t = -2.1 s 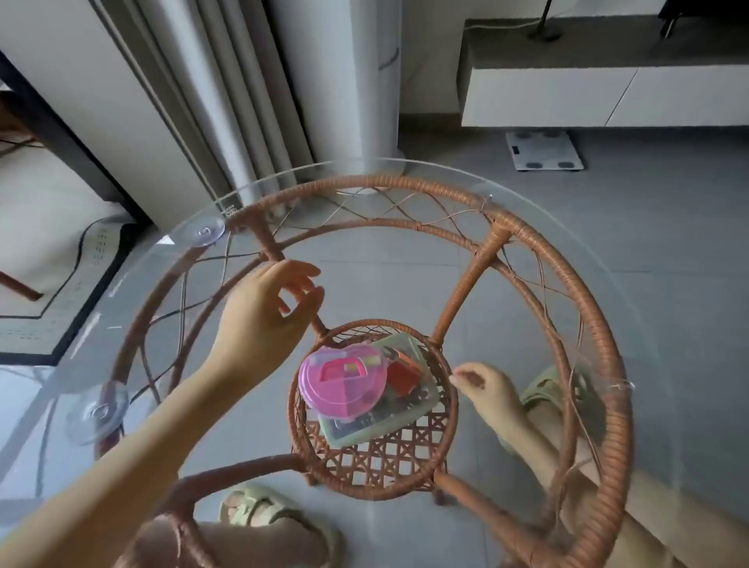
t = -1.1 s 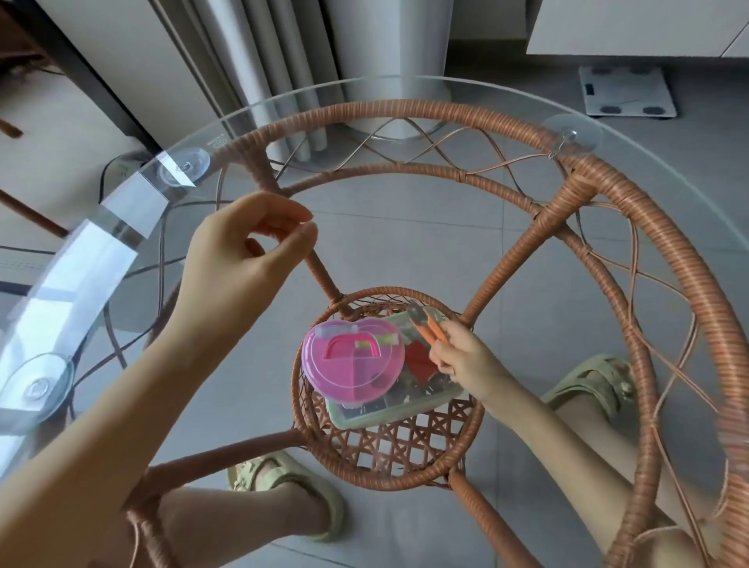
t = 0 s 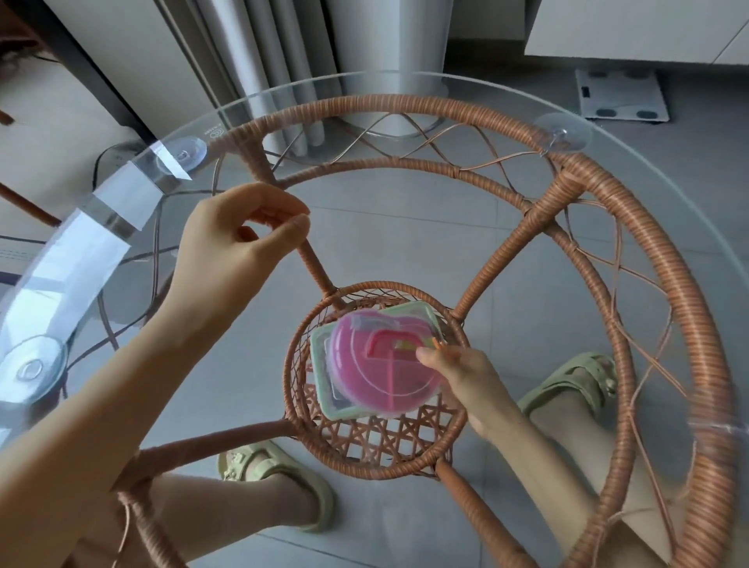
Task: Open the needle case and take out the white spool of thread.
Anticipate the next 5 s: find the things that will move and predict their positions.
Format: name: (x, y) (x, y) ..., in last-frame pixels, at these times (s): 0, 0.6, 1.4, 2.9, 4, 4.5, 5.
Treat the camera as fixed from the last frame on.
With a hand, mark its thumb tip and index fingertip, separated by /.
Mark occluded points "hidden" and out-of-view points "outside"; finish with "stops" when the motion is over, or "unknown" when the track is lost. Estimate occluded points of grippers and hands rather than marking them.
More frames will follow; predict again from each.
pink round sewing case with clear lid: (382, 362) (640, 398) (389, 515) (168, 415) (195, 439) (126, 424) (126, 424)
orange thread snips: (437, 344) (464, 350) (601, 379) (554, 307) stops
white thread spool: hidden hidden hidden hidden (285, 243) (318, 232) (258, 170)
left hand: (310, 218)/(317, 208) (298, 225)/(307, 203) outside/(267, 317) (307, 368)/(339, 361) (208, 243)/(216, 211) (297, 239)/(312, 202) (246, 183)/(249, 161)
right hand: (412, 349)/(417, 372) (679, 393)/(655, 412) (493, 363)/(514, 388) (309, 313)/(345, 218) (443, 32)/(433, 94) (545, 182)/(519, 201) (588, 213)/(557, 184)

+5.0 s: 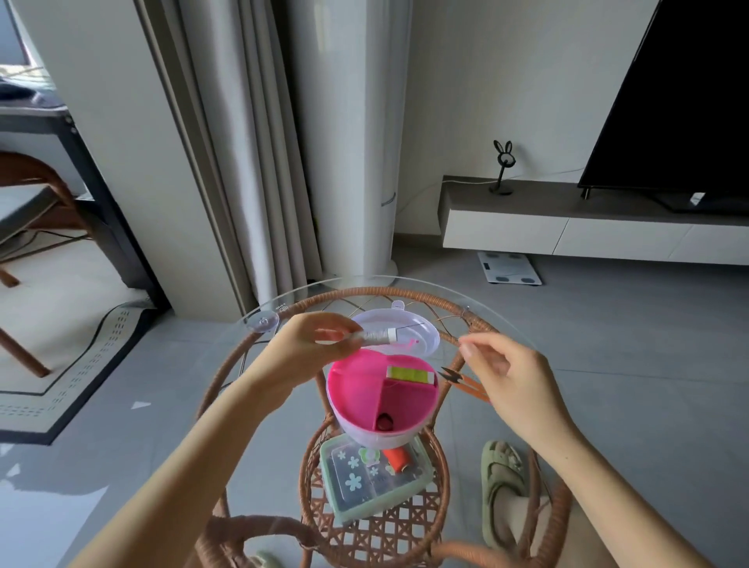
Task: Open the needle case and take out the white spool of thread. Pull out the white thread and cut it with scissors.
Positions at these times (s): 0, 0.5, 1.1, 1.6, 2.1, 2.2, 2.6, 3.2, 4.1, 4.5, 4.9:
white thread spool: (374, 336) (369, 454) (346, 369) (372, 402) (388, 451) (389, 465) (390, 468) (370, 445) (358, 439) (334, 430) (262, 419)
length of white thread: hidden hidden hidden hidden hidden hidden hidden (436, 463) (387, 453) (452, 402) (602, 380)
left hand: (365, 339)/(366, 333) (357, 464)/(360, 448) (340, 377)/(349, 383) (357, 407)/(362, 400) (378, 472)/(377, 437) (377, 486)/(375, 452) (365, 477)/(377, 480) (347, 451)/(370, 453) (345, 428)/(361, 447) (317, 417)/(332, 439) (252, 400)/(251, 423)
right hand: (463, 345)/(455, 337) (460, 445)/(459, 460) (422, 415)/(412, 425) (466, 475)/(464, 456) (428, 421)/(398, 409) (413, 435)/(391, 425) (443, 460)/(407, 447) (454, 478)/(428, 491) (382, 471)/(361, 474) (471, 374)/(458, 406) (609, 357)/(600, 381)

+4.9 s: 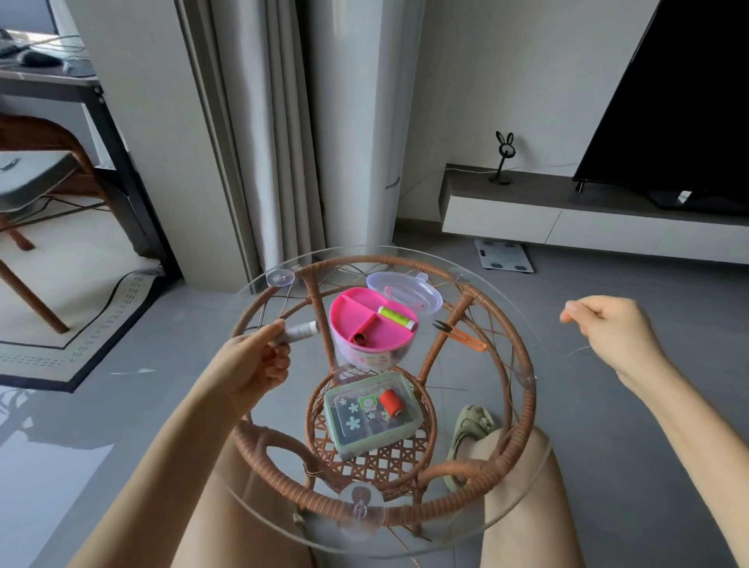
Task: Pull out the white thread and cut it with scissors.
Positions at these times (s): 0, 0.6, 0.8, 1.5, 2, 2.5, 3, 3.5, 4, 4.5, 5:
white thread spool: (296, 333) (256, 310) (265, 299) (304, 334) (218, 331) (151, 327) (276, 289) (293, 303) (233, 332) (301, 292) (324, 292)
length of white thread: (564, 322) (446, 390) (438, 382) (382, 326) (510, 330) (531, 344) (456, 340) (348, 336) (475, 274) (467, 274) (452, 281)
left hand: (287, 322)/(287, 336) (254, 308)/(255, 313) (267, 293)/(263, 305) (292, 315)/(302, 340) (215, 334)/(211, 341) (155, 343)/(165, 323) (262, 282)/(269, 297) (280, 286)/(287, 310) (222, 335)/(226, 343) (294, 291)/(302, 296) (324, 297)/(313, 296)
right hand: (571, 304)/(562, 322) (553, 351)/(565, 346) (532, 305)/(535, 299) (390, 303)/(384, 334) (538, 262)/(519, 282) (559, 301)/(539, 316) (431, 305)/(430, 265) (358, 307)/(347, 332) (514, 235)/(491, 249) (499, 238)/(476, 254) (477, 250)/(456, 266)

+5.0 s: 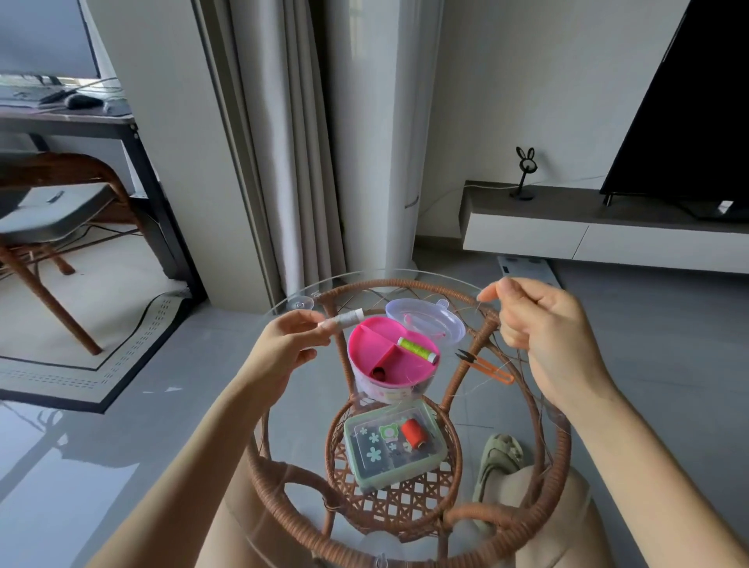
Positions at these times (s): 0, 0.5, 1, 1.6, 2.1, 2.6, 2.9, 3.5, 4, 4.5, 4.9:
white thread spool: (342, 321) (399, 326) stops
length of white thread: (474, 314) (473, 293) (474, 277) (407, 405) (417, 426) (453, 406) (473, 401) (462, 433) (450, 395) (460, 389) (457, 389)
left hand: (341, 329)/(330, 327) (397, 319)/(387, 316) (441, 289)/(432, 316) (390, 370)/(386, 381) (405, 402)/(400, 424) (401, 365)/(411, 368) (449, 391)/(473, 405) (467, 406)/(461, 430) (429, 374)/(433, 393) (462, 367)/(459, 356) (458, 356)/(453, 369)
right hand: (500, 281)/(478, 299) (498, 265)/(476, 285) (527, 252)/(508, 280) (461, 386)/(495, 309) (427, 425)/(412, 439) (490, 403)/(470, 417) (496, 399)/(473, 413) (442, 431)/(439, 370) (463, 383)/(462, 390) (468, 368)/(462, 377) (459, 370)/(450, 376)

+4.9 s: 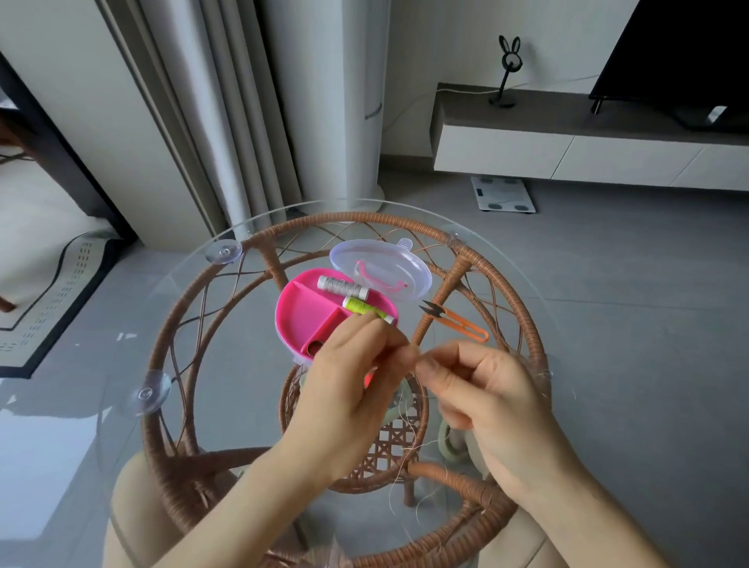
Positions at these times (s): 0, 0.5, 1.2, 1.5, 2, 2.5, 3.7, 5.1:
length of white thread: (415, 392) (412, 406) (531, 438) (557, 452) (454, 413) (461, 408) (411, 416) (403, 479)
left hand: (418, 343)/(410, 359) (409, 352)/(389, 397) (393, 412)/(399, 417) (445, 378)/(451, 373) (426, 389)/(435, 385) (419, 379)/(425, 371) (327, 389)/(346, 361) (469, 412)/(478, 409)
right hand: (417, 368)/(406, 372) (404, 384)/(397, 390) (545, 364)/(540, 373) (555, 371)/(553, 381) (470, 387)/(471, 382) (488, 377)/(486, 374) (464, 388)/(470, 383) (498, 402)/(513, 402)

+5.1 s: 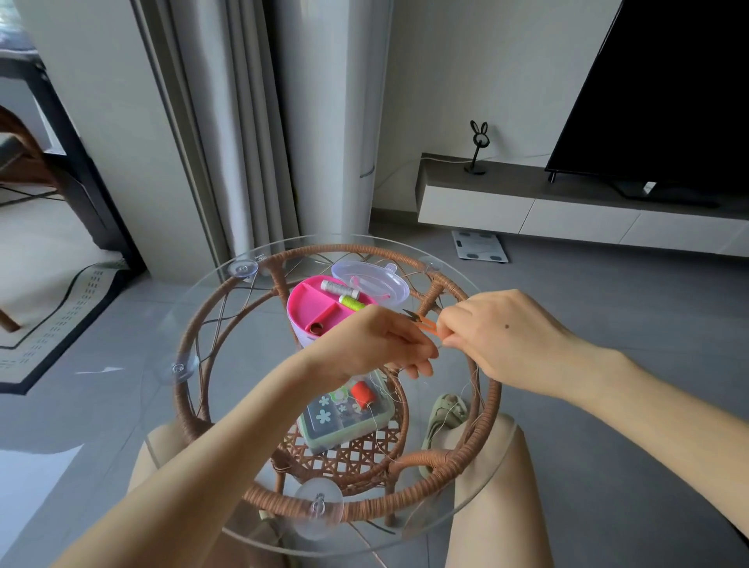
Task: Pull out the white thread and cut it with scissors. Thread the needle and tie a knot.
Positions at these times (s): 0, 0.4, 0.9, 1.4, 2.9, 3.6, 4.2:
length of white thread: (380, 404) (382, 381) (373, 391) (370, 407) (419, 438) (398, 399) (355, 271)
sewing needle: hidden (367, 292) (388, 274) (353, 281) (380, 356) (380, 323) (344, 265)
left hand: (426, 352)/(432, 353) (365, 307)/(383, 289) (387, 310)/(407, 292) (363, 297)/(373, 288) (390, 357)/(397, 377) (389, 329)/(389, 338) (352, 272)/(354, 276)
right hand: (447, 352)/(454, 345) (439, 312)/(421, 306) (461, 316)/(403, 286) (410, 364)/(427, 259) (404, 382)/(398, 333) (380, 340)/(378, 329) (361, 278)/(359, 290)

